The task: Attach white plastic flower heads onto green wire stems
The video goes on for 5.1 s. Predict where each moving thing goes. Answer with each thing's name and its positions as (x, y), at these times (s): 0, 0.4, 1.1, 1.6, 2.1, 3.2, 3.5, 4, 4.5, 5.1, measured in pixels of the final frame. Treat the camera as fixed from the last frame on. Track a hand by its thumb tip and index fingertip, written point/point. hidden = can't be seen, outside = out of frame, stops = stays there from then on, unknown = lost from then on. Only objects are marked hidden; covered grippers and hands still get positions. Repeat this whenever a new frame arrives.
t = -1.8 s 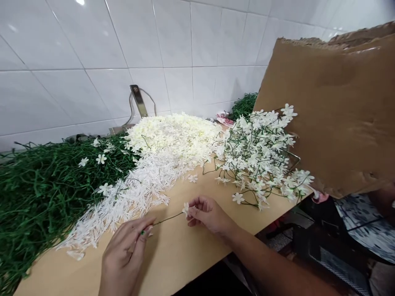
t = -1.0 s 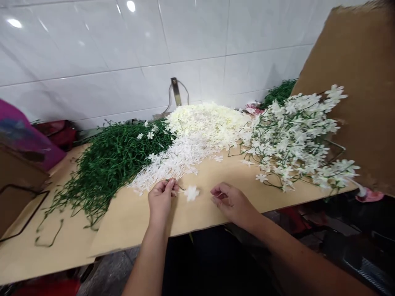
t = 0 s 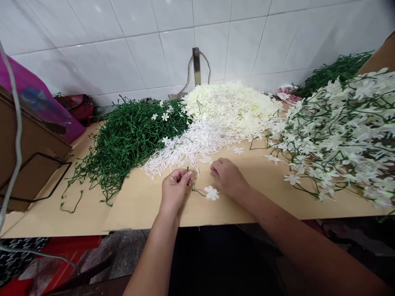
white plastic flower head: (166, 141) (166, 141) (166, 139) (162, 135) (163, 136) (208, 168) (209, 168) (211, 170) (214, 171) (209, 175)
thin white plastic stamen: hidden (223, 161) (223, 162) (222, 160) (220, 163) (213, 165) (213, 165) (215, 170) (219, 169) (214, 171)
left hand: (192, 172)/(190, 175) (195, 175)/(196, 174) (166, 140)/(166, 137) (161, 134)/(161, 133) (167, 135)/(165, 136) (214, 169)/(211, 168) (213, 169)/(209, 167) (216, 168)/(210, 168) (216, 167)/(210, 172) (189, 175)/(188, 174)
right hand: (216, 171)/(213, 173) (224, 161)/(223, 164) (223, 161)/(224, 165) (220, 161)/(222, 165) (219, 161)/(220, 164) (215, 168)/(213, 169) (215, 169)/(213, 170) (214, 171)/(215, 172) (212, 171)/(214, 172) (209, 175)/(213, 175)

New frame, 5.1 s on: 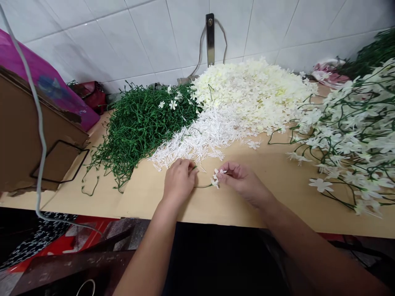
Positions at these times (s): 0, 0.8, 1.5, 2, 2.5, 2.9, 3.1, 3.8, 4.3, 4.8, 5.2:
green wire stem with a white flower: (199, 187) (189, 198) (191, 200) (193, 206) (196, 200) (196, 202) (200, 201) (205, 200) (248, 145) outside hidden
white plastic flower head: (217, 174) (206, 170) (208, 177) (209, 181) (214, 175) (214, 174) (215, 175) (216, 174) (288, 141) hidden hidden
thin white plastic stamen: (223, 171) (211, 167) (214, 173) (215, 177) (217, 172) (217, 169) (219, 171) (222, 170) (298, 138) hidden hidden
left hand: (195, 171)/(195, 169) (203, 173)/(200, 175) (208, 176)/(205, 180) (209, 180)/(208, 185) (212, 175)/(212, 178) (212, 171)/(211, 177) (213, 172)/(211, 178) (219, 173)/(213, 181) (220, 171)/(215, 178) (224, 179)/(222, 185) (223, 179)/(220, 186)
right hand: (217, 175)/(221, 175) (206, 171)/(210, 172) (206, 180)/(213, 179) (205, 183)/(215, 181) (213, 174)/(216, 174) (212, 174)/(217, 174) (211, 174)/(217, 174) (212, 175)/(221, 175) (284, 140)/(288, 145) outside (291, 137)/(284, 133)

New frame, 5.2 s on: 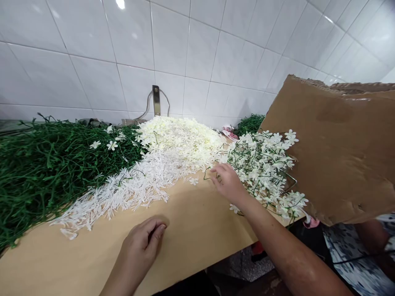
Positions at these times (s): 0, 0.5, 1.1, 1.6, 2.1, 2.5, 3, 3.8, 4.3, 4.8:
white plastic flower head: (194, 181) (194, 181) (181, 184) (158, 216) (151, 217) (140, 215) (140, 220) stops
thin white plastic stamen: hidden hidden hidden hidden hidden (169, 189) (143, 214) (146, 217) stops
left hand: (166, 225)/(164, 234) (164, 227)/(164, 236) (162, 220)/(163, 216) (158, 217)/(156, 219) (151, 215)/(147, 211) (139, 218)/(135, 208) (141, 218)/(141, 212) (143, 217)/(143, 212) stops
right hand: (213, 176)/(210, 173) (199, 182)/(203, 179) (183, 187)/(184, 189) (173, 209)/(169, 211) (183, 182)/(182, 184) (169, 189)/(173, 193) (139, 214)/(148, 214) (143, 219)/(148, 219) stops

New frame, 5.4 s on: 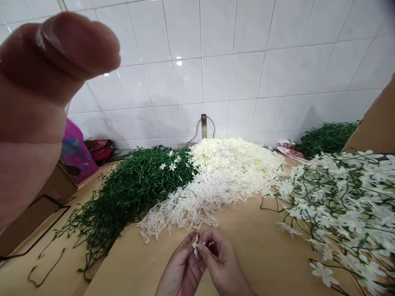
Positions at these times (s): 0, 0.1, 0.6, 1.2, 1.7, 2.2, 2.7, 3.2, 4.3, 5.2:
white plastic flower head: (196, 245) (195, 246) (195, 245) (194, 246) (195, 245) (194, 245) (201, 249) (208, 244) (215, 239) (219, 227)
thin white plastic stamen: (201, 243) (200, 244) (200, 244) (199, 245) (200, 245) (199, 245) (207, 247) (215, 240) (223, 236) (225, 224)
left hand: (199, 243)/(196, 235) (199, 242)/(196, 235) (198, 241)/(196, 236) (199, 242)/(196, 237) (199, 242)/(197, 236) (199, 242)/(196, 236) (206, 241)/(200, 238) (206, 239)/(203, 238) (216, 228)/(212, 236) (141, 177)/(140, 179)
right hand: (197, 246)/(200, 250) (197, 246)/(200, 250) (197, 246)/(200, 251) (197, 246)/(199, 251) (198, 247)/(199, 252) (198, 248)/(199, 251) (203, 248)/(207, 252) (211, 243)/(214, 246) (218, 239)/(221, 244) (219, 225)/(223, 232)

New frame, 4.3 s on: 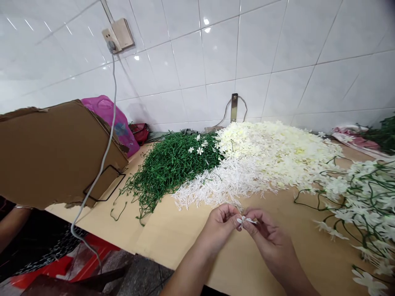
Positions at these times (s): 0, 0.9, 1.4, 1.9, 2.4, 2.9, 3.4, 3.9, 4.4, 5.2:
white plastic flower head: (241, 221) (246, 211) (255, 210) (246, 217) (238, 217) (235, 219) (235, 224) (236, 222) (236, 219) (236, 216)
green wire stem: hidden hidden (195, 181) (235, 220) (232, 220) hidden hidden hidden hidden hidden
thin white plastic stamen: (249, 220) (253, 210) (260, 207) (250, 216) (243, 214) (240, 216) (240, 222) (241, 221) (241, 217) (241, 214)
left hand: (243, 212)/(238, 217) (174, 157)/(173, 159) (200, 158)/(196, 160) (235, 220)/(239, 224) (232, 219)/(235, 228) (232, 217)/(232, 227) (232, 220)/(229, 230) (234, 219)/(231, 229) (236, 215)/(233, 226) (236, 210)/(231, 225)
right hand: (244, 221)/(246, 226) (246, 210)/(249, 216) (256, 212)/(256, 213) (247, 219)/(247, 221) (240, 216)/(243, 220) (235, 217)/(240, 222) (235, 222)/(239, 226) (234, 221)/(239, 225) (236, 217)/(239, 221) (237, 215)/(239, 218)

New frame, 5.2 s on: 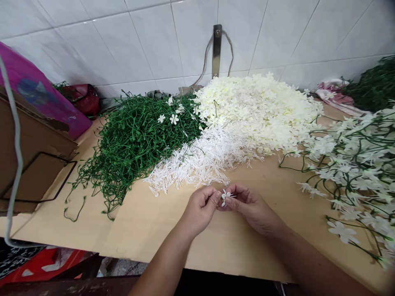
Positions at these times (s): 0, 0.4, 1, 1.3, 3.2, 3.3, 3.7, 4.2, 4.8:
white plastic flower head: (225, 197) (222, 199) (221, 200) (225, 194) (242, 203) (251, 202) (234, 239) (235, 248) (240, 212)
green wire stem: hidden hidden hidden (218, 194) (219, 201) (231, 195) (209, 221) (206, 227) (211, 218)
thin white plastic stamen: (230, 195) (228, 196) (226, 197) (230, 190) (246, 200) (255, 198) (242, 234) (240, 245) (244, 209)
left hand: (224, 192)/(219, 207) (224, 194)/(218, 204) (223, 198)/(216, 207) (217, 193)/(217, 199) unknown
right hand: (226, 199)/(228, 199) (223, 199)/(227, 200) (221, 203)/(227, 202) (226, 195)/(229, 195) (245, 205)/(246, 204) (253, 204)/(252, 203) (234, 243)/(237, 240) (240, 245)/(235, 250) (223, 151)/(226, 153)

